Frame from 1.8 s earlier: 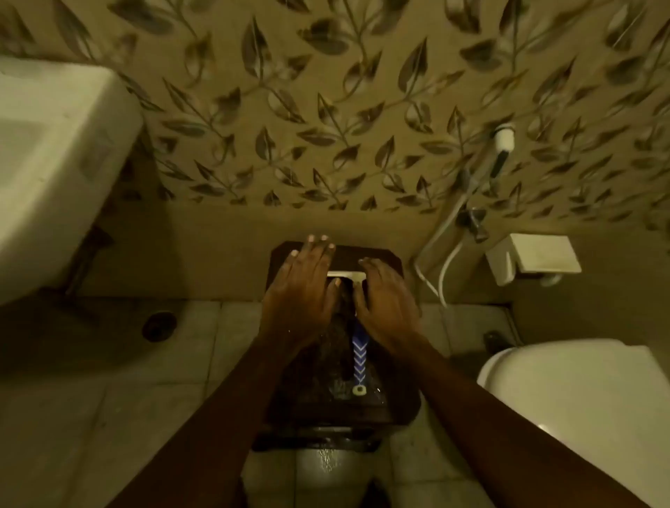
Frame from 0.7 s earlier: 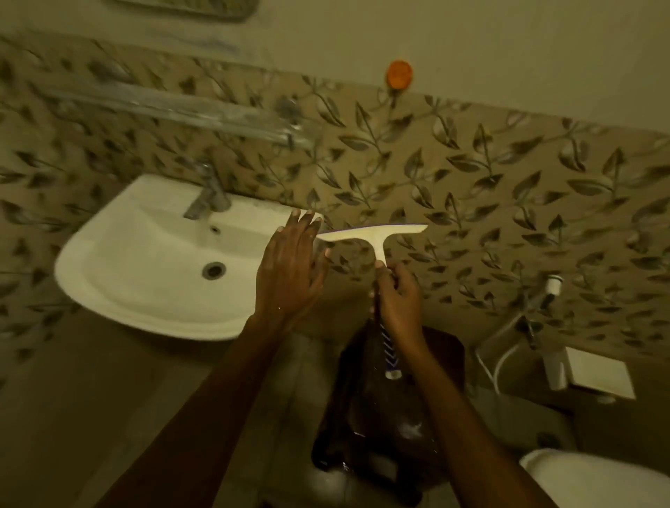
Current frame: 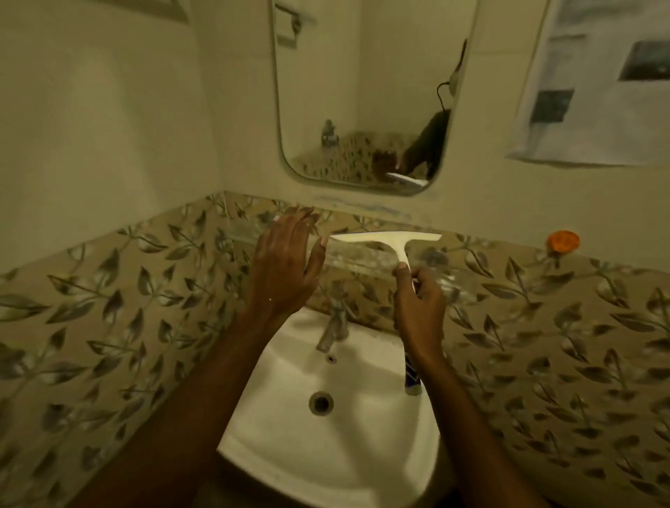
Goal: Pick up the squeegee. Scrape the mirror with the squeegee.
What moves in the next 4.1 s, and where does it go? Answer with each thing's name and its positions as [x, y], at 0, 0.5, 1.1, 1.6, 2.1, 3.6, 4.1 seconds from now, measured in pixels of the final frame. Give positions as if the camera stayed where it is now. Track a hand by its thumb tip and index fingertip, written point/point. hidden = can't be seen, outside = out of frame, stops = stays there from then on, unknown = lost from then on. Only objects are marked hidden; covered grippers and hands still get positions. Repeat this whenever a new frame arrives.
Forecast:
white squeegee with blue striped handle: [403, 260] [344, 143] outside outside outside outside outside
left hand: [320, 239]/[314, 215] [258, 113]/[257, 98] outside outside outside outside outside
right hand: [404, 264]/[394, 284] [348, 155]/[341, 168] outside/[339, 10] outside outside outside/[414, 38] outside/[416, 36]

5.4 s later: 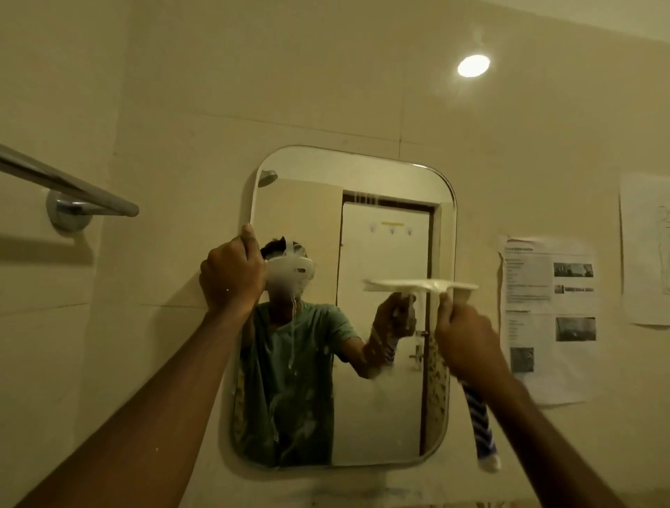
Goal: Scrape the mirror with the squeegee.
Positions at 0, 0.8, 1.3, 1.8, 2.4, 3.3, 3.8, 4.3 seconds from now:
white squeegee with blue striped handle: [447, 299] [448, 330] [439, 436] [431, 451] [423, 496] [404, 186] [393, 248] [399, 264]
left hand: [244, 226]/[249, 259] [242, 252]/[245, 280] [242, 258]/[244, 281] stops
right hand: [441, 293]/[433, 327] [443, 319]/[435, 350] [438, 434]/[431, 475] [432, 454]/[421, 492] [422, 500]/outside [401, 177]/[397, 206] [389, 242]/[378, 278] [399, 259]/[390, 294]

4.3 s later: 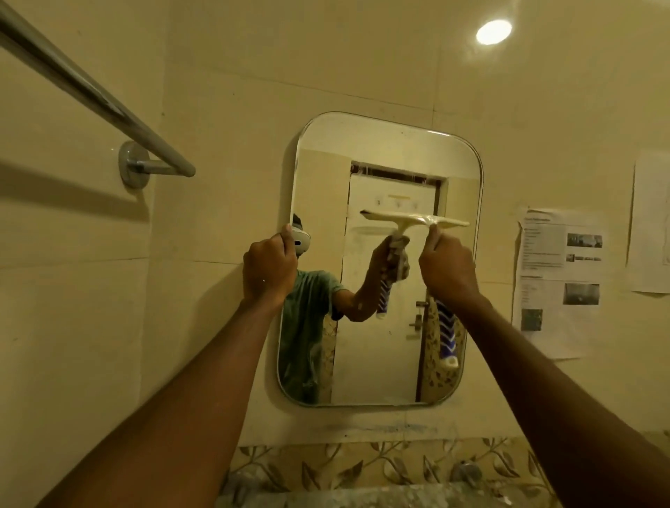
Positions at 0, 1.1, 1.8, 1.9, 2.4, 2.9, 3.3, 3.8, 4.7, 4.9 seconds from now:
white squeegee with blue striped handle: [433, 229] [434, 182] [415, 244] [413, 261] [424, 204] [427, 221] [424, 263] [412, 329] [420, 287] [406, 379]
left hand: [286, 222]/[286, 246] [287, 222]/[287, 250] [284, 221]/[285, 250] [285, 221]/[285, 247] [285, 222]/[285, 248] [281, 224]/[284, 250] [281, 227]/[283, 251] [276, 233]/[279, 259] [272, 246]/[281, 272] [271, 255]/[280, 281]
right hand: [434, 224]/[423, 257] [432, 176]/[421, 208] [412, 244]/[402, 275] [411, 258]/[402, 289] [423, 198]/[411, 229] [427, 216]/[415, 247] [422, 261]/[412, 291] [413, 333]/[404, 361] [419, 288]/[407, 317] [406, 382]/[396, 413]

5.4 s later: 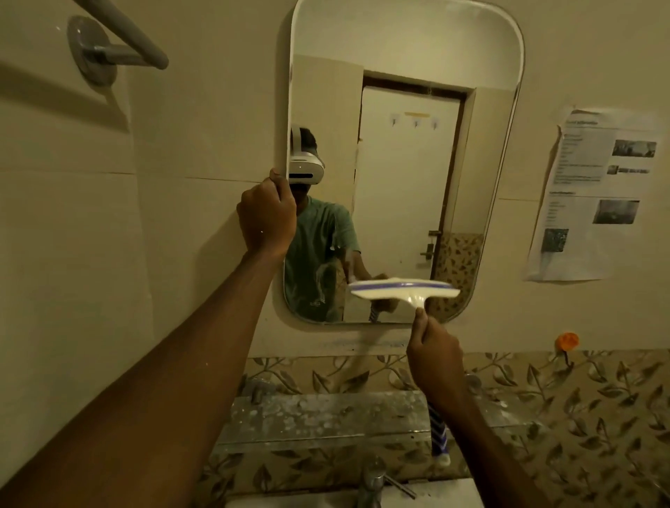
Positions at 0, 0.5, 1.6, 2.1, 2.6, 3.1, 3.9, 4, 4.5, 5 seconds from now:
white squeegee with blue striped handle: [419, 306] [422, 304] outside [371, 140] [363, 185] [382, 109] [345, 268] [348, 243] [340, 314] [348, 296]
left hand: [271, 171]/[279, 197] [270, 172]/[276, 197] [254, 63]/[289, 105] [250, 65]/[295, 109] [249, 62]/[297, 111] [248, 76]/[294, 117] [260, 106]/[287, 144] [264, 114]/[284, 145] [268, 134]/[288, 169] [265, 151]/[287, 185]
right hand: [418, 311]/[407, 338] [421, 309]/[409, 337] outside/[399, 21] [363, 129]/[355, 170] [358, 181]/[350, 218] [375, 111]/[364, 145] [343, 270]/[329, 296] [348, 244]/[333, 274] [337, 320]/[329, 343] [343, 305]/[335, 322]

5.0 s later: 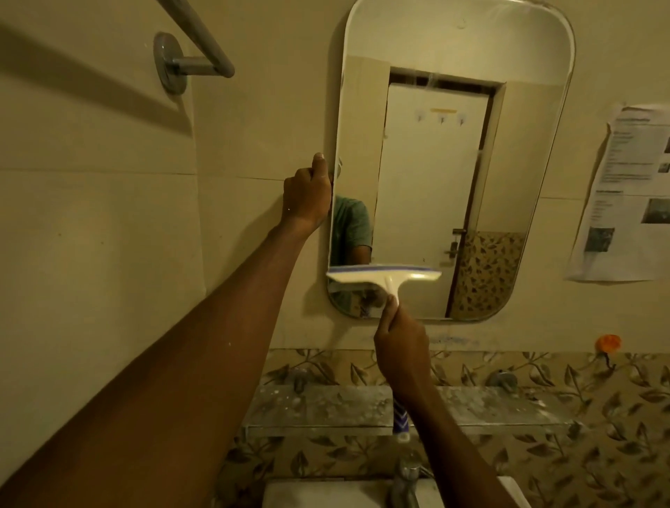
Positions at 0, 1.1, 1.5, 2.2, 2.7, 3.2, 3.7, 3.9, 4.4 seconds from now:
white squeegee with blue striped handle: [393, 292] [430, 267] [472, 57] [500, 26] [499, 67] [495, 105] [474, 195] [519, 103] [512, 137]
left hand: [316, 152]/[334, 184] [312, 119]/[331, 153] [338, 28]/[346, 67] [333, 65]/[344, 84] [335, 64]/[341, 76] [333, 64]/[343, 82] [334, 68]/[343, 92] stops
right hand: [389, 301]/[378, 317] [430, 275]/[416, 303] [476, 35]/[455, 80] [501, 7]/[481, 59] [502, 56]/[483, 100] [491, 97]/[479, 138] [472, 198]/[459, 231] [518, 93]/[502, 132] [510, 133]/[492, 172]

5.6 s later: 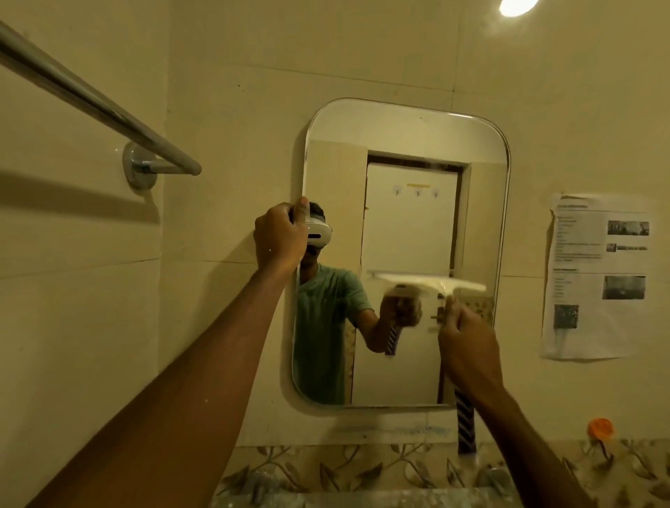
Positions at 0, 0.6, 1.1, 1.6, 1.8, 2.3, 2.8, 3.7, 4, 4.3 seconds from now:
white squeegee with blue striped handle: [448, 295] [416, 315] [396, 389] [401, 415] [431, 448] [401, 353] [482, 305] [379, 170] [502, 203] [504, 159]
left hand: [302, 193]/[301, 220] [299, 208]/[299, 234] [297, 240]/[296, 265] [298, 244]/[296, 267] [298, 244]/[296, 264] [297, 243]/[297, 268] [282, 235]/[298, 280] [288, 238]/[302, 276] [289, 235]/[297, 279] [276, 200]/[283, 242]
right hand: [449, 297]/[434, 325] [416, 322]/[402, 351] [395, 397]/[380, 421] [399, 425]/[390, 448] [430, 455]/[424, 475] [409, 364]/[419, 367] [492, 306]/[493, 309] [384, 165]/[393, 178] [505, 193]/[512, 230] [511, 148]/[516, 194]

